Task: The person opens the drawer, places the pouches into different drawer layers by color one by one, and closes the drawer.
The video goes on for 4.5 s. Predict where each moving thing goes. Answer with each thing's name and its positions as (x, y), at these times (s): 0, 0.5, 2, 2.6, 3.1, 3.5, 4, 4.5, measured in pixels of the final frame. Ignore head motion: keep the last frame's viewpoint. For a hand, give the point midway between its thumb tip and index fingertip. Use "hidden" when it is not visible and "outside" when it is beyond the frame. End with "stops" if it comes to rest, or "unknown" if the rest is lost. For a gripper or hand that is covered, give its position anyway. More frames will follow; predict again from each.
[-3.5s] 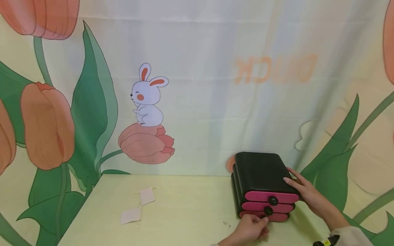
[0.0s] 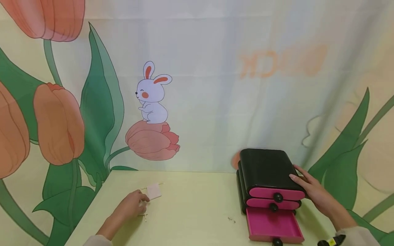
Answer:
pale pink drawstring pouch: (142, 209) (141, 210) (202, 211) (249, 216) (262, 220) (259, 223) (263, 224) (263, 224)
left hand: (153, 198) (151, 199) (200, 192) (239, 198) (250, 203) (249, 206) (251, 209) (240, 206)

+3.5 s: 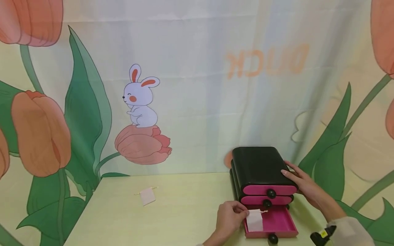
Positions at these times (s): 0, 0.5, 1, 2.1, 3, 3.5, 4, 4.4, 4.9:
pale pink drawstring pouch: (147, 197) (147, 197) (147, 197) (147, 197) (154, 197) (195, 199) (247, 214) (278, 222) (277, 220)
left hand: (244, 204) (246, 207) (235, 205) (147, 182) (152, 187) (190, 188) (237, 200) (263, 208) (263, 206)

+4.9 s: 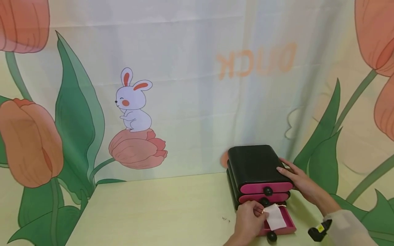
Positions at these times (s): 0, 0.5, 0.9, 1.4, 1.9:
pale pink drawstring pouch: (275, 217) (268, 220) stops

